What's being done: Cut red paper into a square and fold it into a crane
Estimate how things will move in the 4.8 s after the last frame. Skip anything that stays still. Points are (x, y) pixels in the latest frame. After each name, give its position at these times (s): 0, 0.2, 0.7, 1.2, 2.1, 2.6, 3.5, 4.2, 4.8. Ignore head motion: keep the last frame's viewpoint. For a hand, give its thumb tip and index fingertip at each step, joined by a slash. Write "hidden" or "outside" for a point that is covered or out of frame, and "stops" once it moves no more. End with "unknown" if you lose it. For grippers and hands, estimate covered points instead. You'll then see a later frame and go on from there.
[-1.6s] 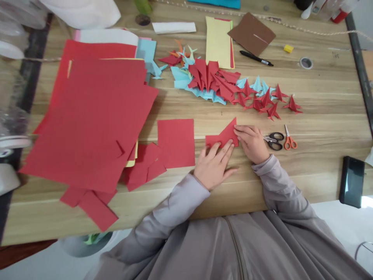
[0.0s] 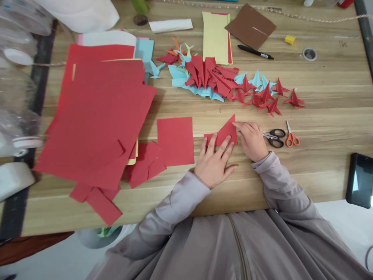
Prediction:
folded red paper: (225, 133) (225, 133) (226, 132) (227, 132) (228, 130) (226, 144) (223, 164) (228, 170) (226, 166)
left hand: (237, 166)/(235, 142) (237, 166)/(235, 142) (238, 165)/(234, 141) (234, 164)/(228, 139) (221, 142)/(221, 140) (216, 146)/(213, 136) (217, 146)/(220, 151) (225, 159)/(224, 159) (218, 157)/(217, 161)
right hand: (239, 134)/(231, 124) (235, 135)/(232, 124) (239, 150)/(230, 145) (237, 150)/(230, 146) (231, 144)/(228, 140) (235, 141)/(234, 141) (224, 158)/(228, 159) (223, 161)/(225, 163) (229, 158)/(229, 159)

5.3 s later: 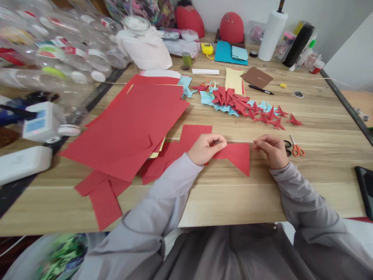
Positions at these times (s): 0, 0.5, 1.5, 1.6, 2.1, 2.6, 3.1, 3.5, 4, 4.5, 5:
folded red paper: (236, 155) (244, 164) (251, 154) (250, 154) (245, 167) (251, 155) (236, 161) (232, 160) (238, 160) (243, 153) (240, 144)
left hand: (228, 144)/(225, 148) (238, 157)/(234, 163) (236, 149)/(232, 147) (235, 146)/(231, 149) (241, 156)/(240, 161) (231, 146)/(231, 152) (239, 147)/(233, 149) (234, 141)/(229, 147) (237, 144)/(230, 151) (243, 157)/(238, 156) (245, 154)/(239, 152)
right hand: (255, 142)/(254, 145) (244, 151)/(248, 156) (255, 140)/(260, 147) (255, 140)/(260, 147) (242, 153)/(247, 158) (254, 141)/(259, 148) (243, 153)/(244, 157) (243, 156)/(246, 161) (243, 150)/(246, 155) (246, 149)/(247, 151) (241, 157)/(242, 154)

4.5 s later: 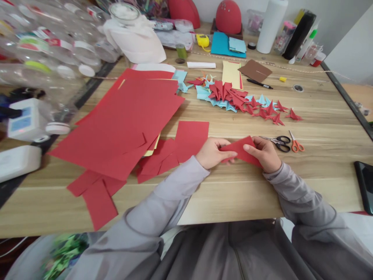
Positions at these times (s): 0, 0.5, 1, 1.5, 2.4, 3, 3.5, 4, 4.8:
folded red paper: (241, 150) (238, 141) (230, 135) (235, 142) (236, 145) (236, 142) (237, 142) (232, 139) (231, 138)
left hand: (241, 153)/(235, 152) (243, 151)/(237, 149) (234, 145)/(227, 142) (232, 137)/(230, 134) (234, 151)/(234, 152) (232, 149)/(233, 147) (232, 146)/(233, 147) (219, 138)/(223, 137) (224, 137)/(224, 134)
right hand: (244, 146)/(245, 148) (239, 154)/(240, 151) (250, 141)/(255, 144) (246, 144)/(242, 145) (245, 149)/(236, 147) (244, 148)/(236, 145) (246, 148)/(238, 148) (253, 145)/(245, 145) (253, 143)/(248, 142)

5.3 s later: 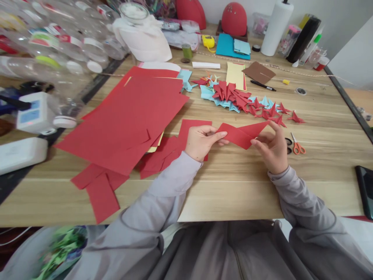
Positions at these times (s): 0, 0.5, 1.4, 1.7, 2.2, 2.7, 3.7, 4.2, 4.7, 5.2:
folded red paper: (242, 135) (237, 142) (233, 140) (232, 141) (227, 136) (233, 131) (233, 135) (229, 131) (229, 132) (231, 138)
orange-handled scissors: (297, 145) (297, 145) (297, 145) (297, 145) (297, 145) (298, 143) (249, 139) (251, 147) (249, 147) (253, 147)
left hand: (230, 133)/(225, 135) (227, 142)/(228, 120) (240, 143)/(238, 146) (246, 144)/(245, 147) (238, 135)/(233, 142) (245, 131)/(239, 136) (244, 135)/(245, 142) (238, 129)/(240, 134) (237, 130)/(239, 134) (244, 142)/(241, 143)
right hand: (251, 142)/(264, 122) (248, 145)/(247, 144) (246, 144)/(250, 150) (247, 143)/(249, 151) (291, 142)/(290, 136) (296, 147)/(298, 141) (249, 146)/(247, 148) (262, 150)/(246, 158) (259, 149)/(243, 157) (265, 151)/(248, 155)

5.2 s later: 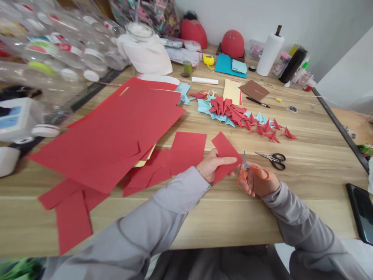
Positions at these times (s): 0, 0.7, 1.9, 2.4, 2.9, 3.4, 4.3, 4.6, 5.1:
orange-handled scissors: (247, 169) (248, 165) (251, 162) (251, 164) (249, 166) (254, 165) (254, 163) (260, 161) (254, 164)
left hand: (238, 159)/(236, 160) (241, 160)/(238, 161) (239, 161)/(239, 156) (237, 163)/(241, 156) (237, 152)/(241, 155) (240, 158)/(242, 156) (238, 160)/(240, 158) (237, 158)/(242, 156) (236, 148)/(238, 157)
right hand: (259, 170)/(242, 173) (254, 164)/(240, 172) (256, 161)/(243, 172) (258, 165)/(243, 173) (255, 167)/(243, 174) (258, 162)/(243, 176) (262, 161)/(243, 172) (267, 164)/(247, 170) (258, 164)/(244, 171)

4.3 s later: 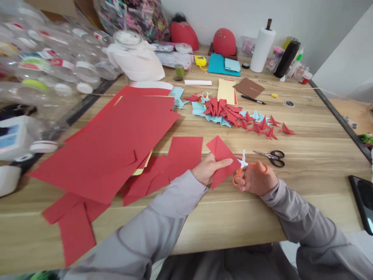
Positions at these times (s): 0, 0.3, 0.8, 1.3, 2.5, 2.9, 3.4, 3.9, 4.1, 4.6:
folded red paper: (223, 159) (222, 159) (220, 152) (219, 152) (227, 162) (229, 163) stops
left hand: (234, 161)/(237, 158) (233, 159)/(238, 156) (231, 149)/(235, 157) (231, 149)/(233, 159) (238, 162)/(239, 161) (233, 156)/(232, 157) (237, 162)/(236, 161) stops
right hand: (258, 160)/(241, 173) (264, 162)/(245, 170) (255, 164)/(242, 171) (258, 163)/(245, 175) (255, 165)/(234, 168) (257, 163)/(241, 167) (258, 163)/(244, 177) (255, 160)/(252, 176) (256, 160)/(258, 178) (257, 163)/(258, 177)

